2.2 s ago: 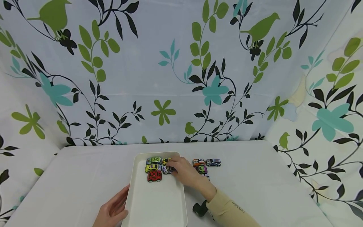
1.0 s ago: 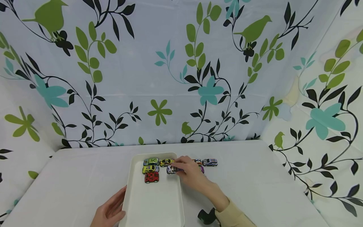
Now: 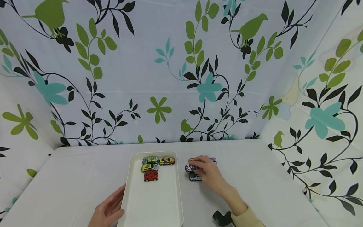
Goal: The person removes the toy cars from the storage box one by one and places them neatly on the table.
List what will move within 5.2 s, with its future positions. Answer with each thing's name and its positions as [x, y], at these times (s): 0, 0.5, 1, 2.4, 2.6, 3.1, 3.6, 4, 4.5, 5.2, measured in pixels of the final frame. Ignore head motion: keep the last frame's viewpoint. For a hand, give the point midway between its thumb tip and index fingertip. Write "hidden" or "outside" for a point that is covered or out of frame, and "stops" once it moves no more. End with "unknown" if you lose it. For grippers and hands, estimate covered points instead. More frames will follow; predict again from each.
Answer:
white and purple toy car: [193, 168] [202, 167] [208, 167] stops
right hand: [190, 167] [198, 167] [204, 165] [208, 166] [208, 166] [208, 167] [208, 167] [208, 166] [208, 165] [205, 163]

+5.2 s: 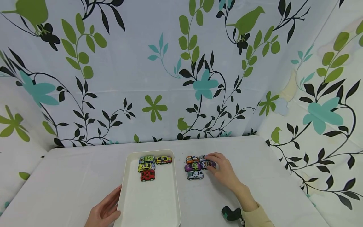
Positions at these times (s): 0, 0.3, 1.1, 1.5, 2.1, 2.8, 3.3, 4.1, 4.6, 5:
yellow toy car with black and red markings: [163, 160] [163, 160] [163, 160] [163, 160] [163, 161] [163, 163] [163, 162] [166, 159] [175, 163] [179, 165]
right hand: [203, 162] [199, 161] [171, 162] [163, 161] [160, 160] [160, 162] [159, 161] [163, 158] [172, 161] [176, 164]

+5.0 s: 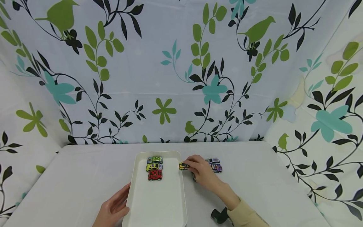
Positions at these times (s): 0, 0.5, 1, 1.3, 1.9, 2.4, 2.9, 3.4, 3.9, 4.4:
yellow toy car with black and red markings: [186, 166] [195, 169] [206, 170] [212, 173] [216, 175] stops
right hand: [183, 165] [192, 167] [203, 171] [209, 172] [213, 175] [213, 176] [214, 176] [214, 176] [209, 175] [189, 176]

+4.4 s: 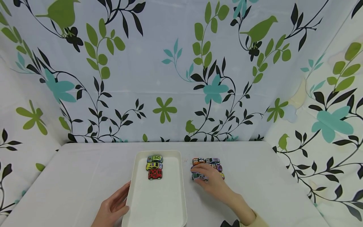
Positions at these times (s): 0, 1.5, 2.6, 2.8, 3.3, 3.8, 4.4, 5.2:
red toy car: [155, 174] [155, 175] [159, 182] [162, 181] [171, 178] [183, 175] [196, 173] [220, 162]
right hand: [189, 176] [151, 174] [155, 181] [158, 181] [168, 176] [180, 174] [192, 172] [217, 162]

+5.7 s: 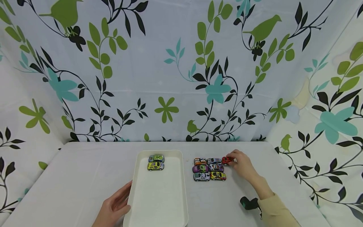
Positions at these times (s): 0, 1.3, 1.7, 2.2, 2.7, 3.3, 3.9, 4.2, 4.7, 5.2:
lime yellow and silver toy car: [155, 166] [155, 166] [155, 166] [155, 166] [155, 166] [155, 166] [156, 166] [157, 168] [160, 172] [168, 171]
right hand: [225, 159] [225, 160] [218, 158] [203, 162] [177, 164] [155, 163] [154, 166] [155, 168] [157, 171] [165, 171]

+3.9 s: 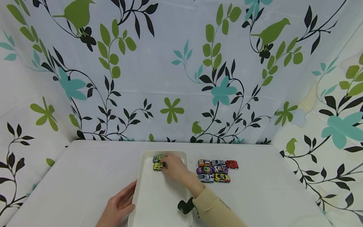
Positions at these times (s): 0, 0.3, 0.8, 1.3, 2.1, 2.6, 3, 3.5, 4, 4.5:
lime yellow and silver toy car: [161, 166] [162, 168] [165, 172] [173, 171] [189, 170] [195, 170] [201, 170] [214, 169] [222, 169] [232, 168]
right hand: [158, 166] [159, 168] [162, 171] [170, 171] [187, 168] [192, 169] [197, 169] [211, 168] [219, 169] [229, 167]

